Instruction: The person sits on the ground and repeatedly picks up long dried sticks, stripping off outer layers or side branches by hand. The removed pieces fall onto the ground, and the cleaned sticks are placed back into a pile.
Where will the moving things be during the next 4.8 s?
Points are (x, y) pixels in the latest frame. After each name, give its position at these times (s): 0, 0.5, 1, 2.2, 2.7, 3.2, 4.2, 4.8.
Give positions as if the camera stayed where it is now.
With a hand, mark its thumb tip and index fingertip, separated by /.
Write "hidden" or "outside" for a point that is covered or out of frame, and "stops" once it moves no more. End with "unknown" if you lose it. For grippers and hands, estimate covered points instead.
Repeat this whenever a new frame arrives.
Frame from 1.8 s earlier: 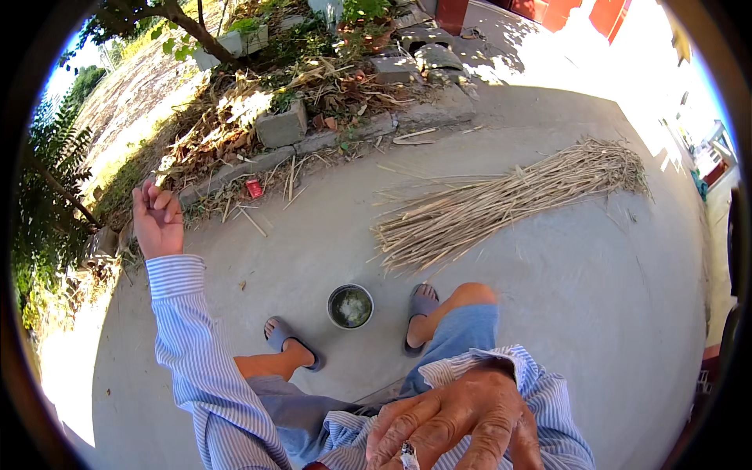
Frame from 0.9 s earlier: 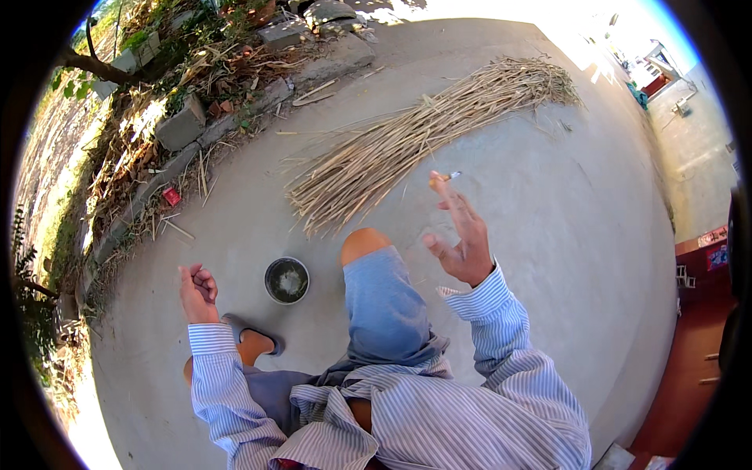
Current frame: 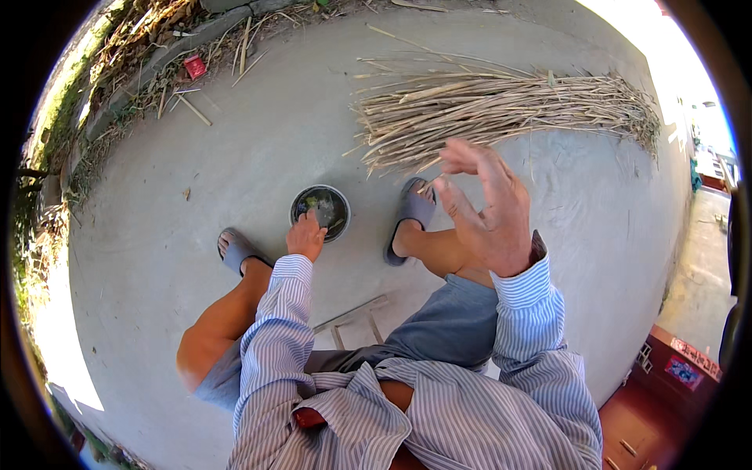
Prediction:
long dried reed stick: hidden hidden hidden (423, 88) (331, 108) (300, 111) (273, 123) (296, 121)
left hand: (324, 231)/(312, 213) (322, 228)/(322, 223) (318, 223)/(317, 211) (350, 137)/(332, 87) (176, 187)/(164, 182) (235, 160)/(224, 149) (204, 159)/(200, 166) (229, 150)/(219, 146)
right hand: (441, 185)/(457, 145) (406, 238)/(401, 188) (450, 104)/(455, 102) (412, 70)/(400, 76) (410, 73)/(398, 78) (342, 76)/(339, 93) (309, 94)/(306, 100) (297, 109)/(293, 111)

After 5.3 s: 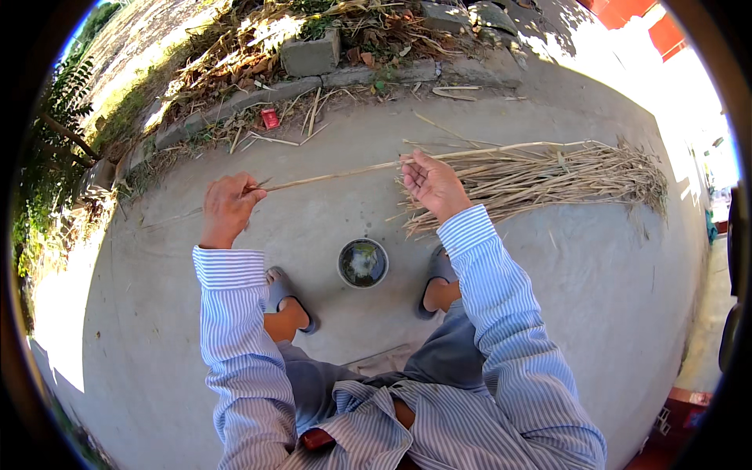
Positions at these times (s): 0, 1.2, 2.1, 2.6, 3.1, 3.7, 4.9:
long dried reed stick: (394, 164) (355, 185) (369, 176) (357, 180) (357, 175) (368, 172) (372, 177)
left hand: (263, 192)/(253, 190) (284, 170)/(279, 174) (325, 181)/(312, 176) (315, 201)/(305, 184) (326, 192)/(322, 184) (338, 189)/(332, 184) (353, 191)/(348, 178)
right hand: (418, 152)/(412, 155) (382, 170)/(377, 168) (362, 172)/(359, 176) (380, 162)/(374, 166) (398, 157)/(391, 160) (389, 157)/(385, 168) (367, 170)/(365, 174)

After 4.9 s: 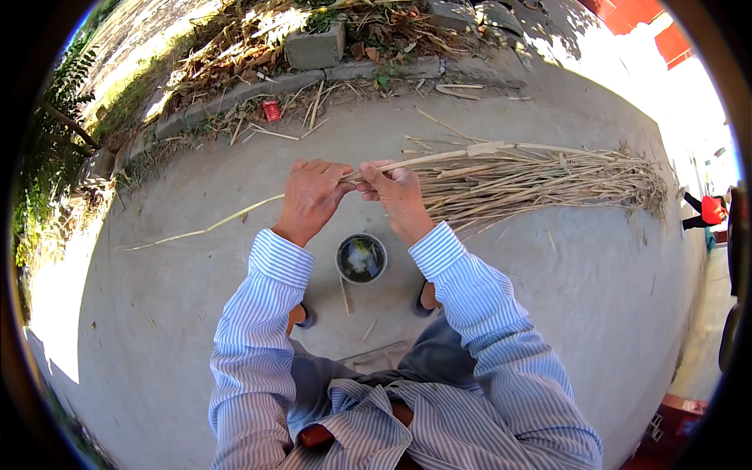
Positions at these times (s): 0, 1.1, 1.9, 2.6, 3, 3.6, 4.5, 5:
long dried reed stick: (370, 172) (370, 164) (368, 159) (374, 164) (334, 185) (335, 181) (347, 180) (339, 181)
left hand: (351, 186)/(346, 172) (326, 183)/(322, 174) (296, 190)/(290, 190) (329, 189)/(320, 187) (327, 193)/(316, 190) (326, 199)/(322, 193) (244, 170)/(235, 173) (270, 181)/(269, 189)
right hand: (365, 165)/(363, 168) (406, 142)/(402, 148) (396, 143)/(392, 145) (409, 142)/(406, 148) (476, 130)/(470, 135) (386, 148)/(382, 152) (393, 148)/(387, 150) (392, 144)/(387, 145)

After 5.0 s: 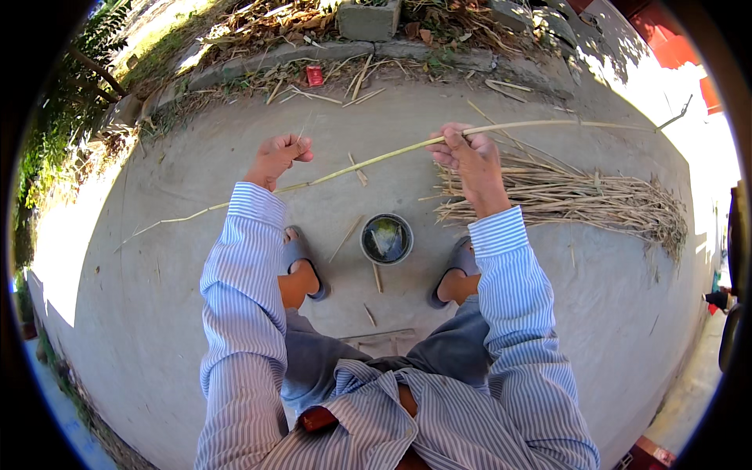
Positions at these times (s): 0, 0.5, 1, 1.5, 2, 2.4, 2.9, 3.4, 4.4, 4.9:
long dried reed stick: (388, 155) (397, 140) (399, 135) (401, 135) (407, 142) (391, 146) (383, 158) (368, 149) (382, 144) (382, 140)
left hand: (311, 143)/(308, 151) (329, 164)/(326, 159) (320, 127)/(319, 129) (340, 146)/(336, 142) (383, 144)/(373, 135) (351, 153)/(345, 149) (349, 109)/(345, 111) (357, 160)/(351, 156) (338, 122)/(326, 118) (337, 154)/(330, 151)
right hand: (451, 128)/(443, 128) (464, 123)/(457, 130) (466, 121)/(457, 133) (464, 117)/(457, 136) (429, 130)/(420, 141) (472, 126)/(466, 130) (437, 136)/(431, 141) (447, 128)/(443, 134) (451, 126)/(443, 137) (478, 124)/(470, 127)

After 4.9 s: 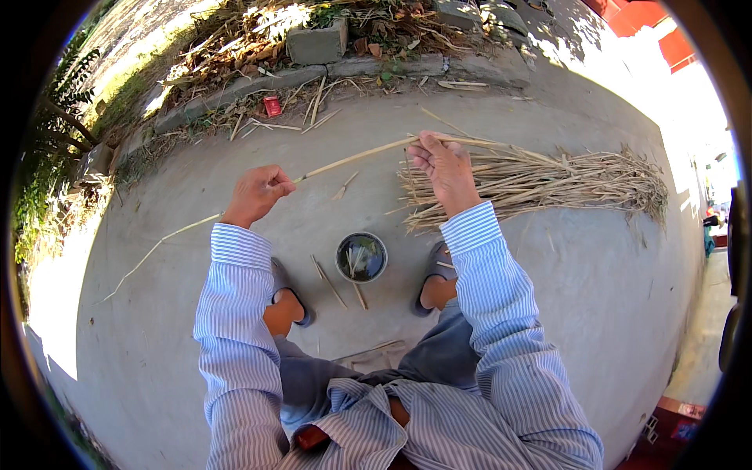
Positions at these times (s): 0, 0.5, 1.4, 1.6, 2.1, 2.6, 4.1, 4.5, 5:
long dried reed stick: (335, 166) (332, 167) (309, 175) (307, 172) (304, 178) (295, 172) (277, 217) (273, 203) (276, 197)
left hand: (295, 186)/(288, 184) (338, 159)/(332, 156) (265, 158)/(253, 151) (310, 180)/(305, 169) (287, 158)/(280, 157) (287, 178)/(276, 177) (278, 148)/(274, 152) (306, 180)/(298, 177) (307, 189)/(295, 184)
right hand: (425, 133)/(419, 137) (398, 140)/(394, 148) (403, 144)/(396, 149) (400, 139)/(397, 148) (398, 137)/(399, 151) (399, 136)/(390, 144) (389, 152)/(386, 156) (398, 145)/(394, 150) (396, 142)/(392, 149)

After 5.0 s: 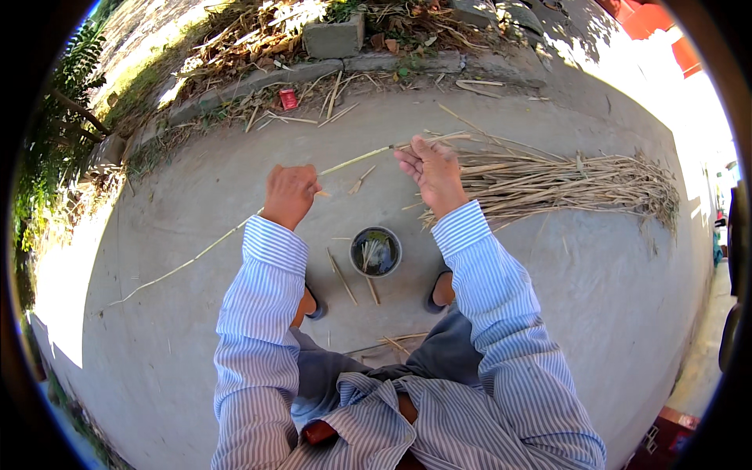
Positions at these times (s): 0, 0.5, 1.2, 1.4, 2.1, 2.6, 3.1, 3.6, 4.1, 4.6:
long dried reed stick: (294, 188) (298, 178) (296, 186) (290, 185) (283, 194) (272, 167) (275, 166) (278, 175) (288, 164) (302, 163)
left hand: (325, 182)/(314, 176) (361, 151)/(351, 151) (354, 161)/(341, 162) (355, 157)/(342, 158) (338, 165)/(325, 165) (375, 153)/(369, 144) (379, 151)/(373, 138) (377, 141)/(372, 142) (355, 153)/(348, 150) (374, 155)/(365, 150)
right hand: (416, 137)/(412, 145) (402, 138)/(400, 139) (381, 152)/(374, 149) (382, 152)/(372, 151) (434, 126)/(428, 121) (410, 135)/(404, 140) (411, 145)/(407, 155) (410, 151)/(405, 164) (457, 127)/(441, 129) (414, 147)/(406, 141)

